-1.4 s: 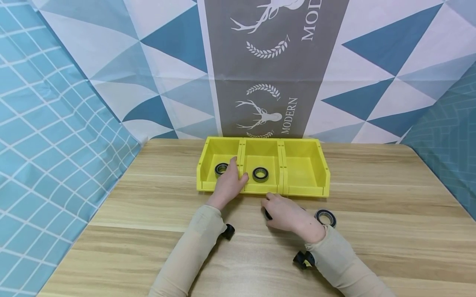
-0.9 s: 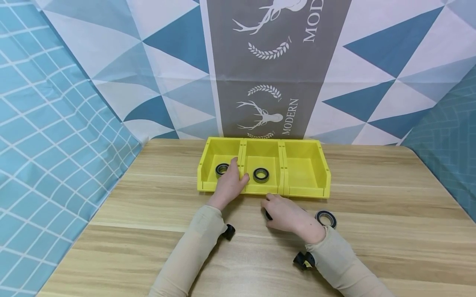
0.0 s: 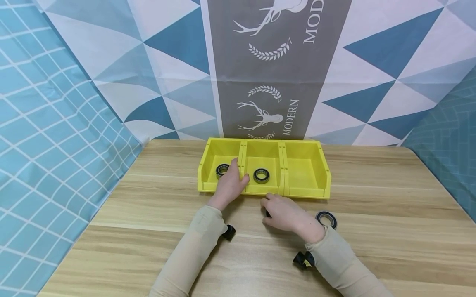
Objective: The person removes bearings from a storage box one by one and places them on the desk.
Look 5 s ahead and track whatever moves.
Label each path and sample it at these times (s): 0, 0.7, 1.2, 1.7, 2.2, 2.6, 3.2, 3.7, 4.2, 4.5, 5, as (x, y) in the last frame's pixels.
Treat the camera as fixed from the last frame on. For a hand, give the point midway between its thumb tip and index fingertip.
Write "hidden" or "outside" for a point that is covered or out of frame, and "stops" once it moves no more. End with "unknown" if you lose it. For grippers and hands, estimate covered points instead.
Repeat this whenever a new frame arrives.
right hand: (260, 219) (256, 196) (258, 180) (258, 175) (256, 173) (253, 175) stops

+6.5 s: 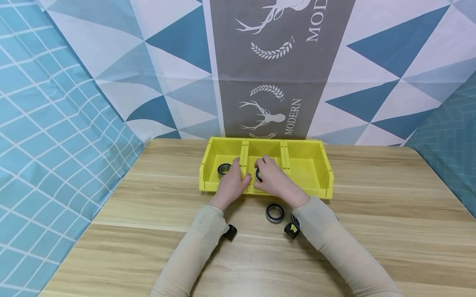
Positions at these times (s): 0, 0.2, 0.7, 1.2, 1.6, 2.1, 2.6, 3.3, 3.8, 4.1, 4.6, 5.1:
black and silver ring bearing: (262, 175) (262, 176) (262, 179) (263, 185) (263, 191) (263, 196) (262, 199) (260, 203) (258, 206) (256, 209) (253, 212) (251, 216)
right hand: (253, 175) (253, 177) (252, 179) (254, 187) (254, 193) (254, 200) (253, 204) (250, 207) (248, 212) (247, 213) (244, 217) (243, 221)

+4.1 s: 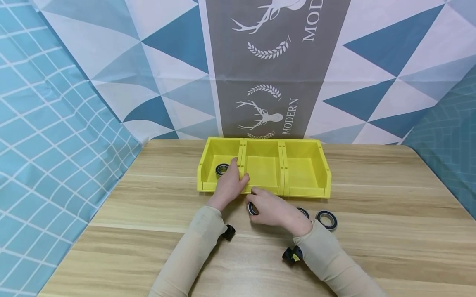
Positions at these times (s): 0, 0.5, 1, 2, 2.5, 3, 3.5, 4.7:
right hand: (245, 213) (242, 217) (241, 221) stops

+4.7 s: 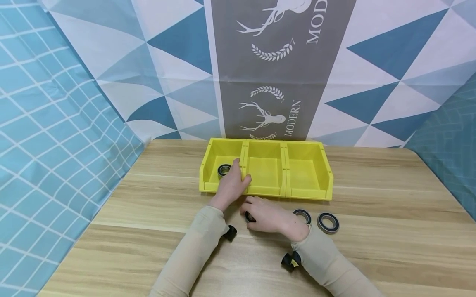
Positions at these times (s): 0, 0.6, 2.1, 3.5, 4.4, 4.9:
left hand: (240, 167) (239, 163) (229, 170) (230, 175) stops
right hand: (240, 222) (247, 184) (242, 189) stops

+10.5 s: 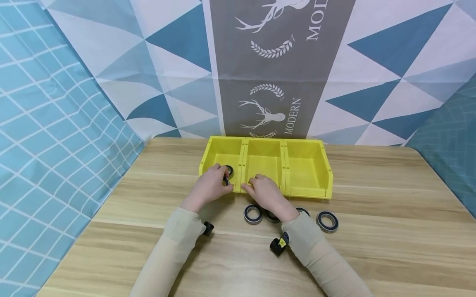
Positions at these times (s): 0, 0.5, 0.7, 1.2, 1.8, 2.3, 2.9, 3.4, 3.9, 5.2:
black and silver ring bearing: (224, 181) (226, 185) (227, 187) (229, 191) (229, 195) (230, 199) (230, 203) (231, 207) (233, 209) (236, 212)
left hand: (226, 183) (227, 190) (229, 193) (230, 197) (229, 203) (227, 208) (226, 212) (228, 216) (231, 214) (235, 214)

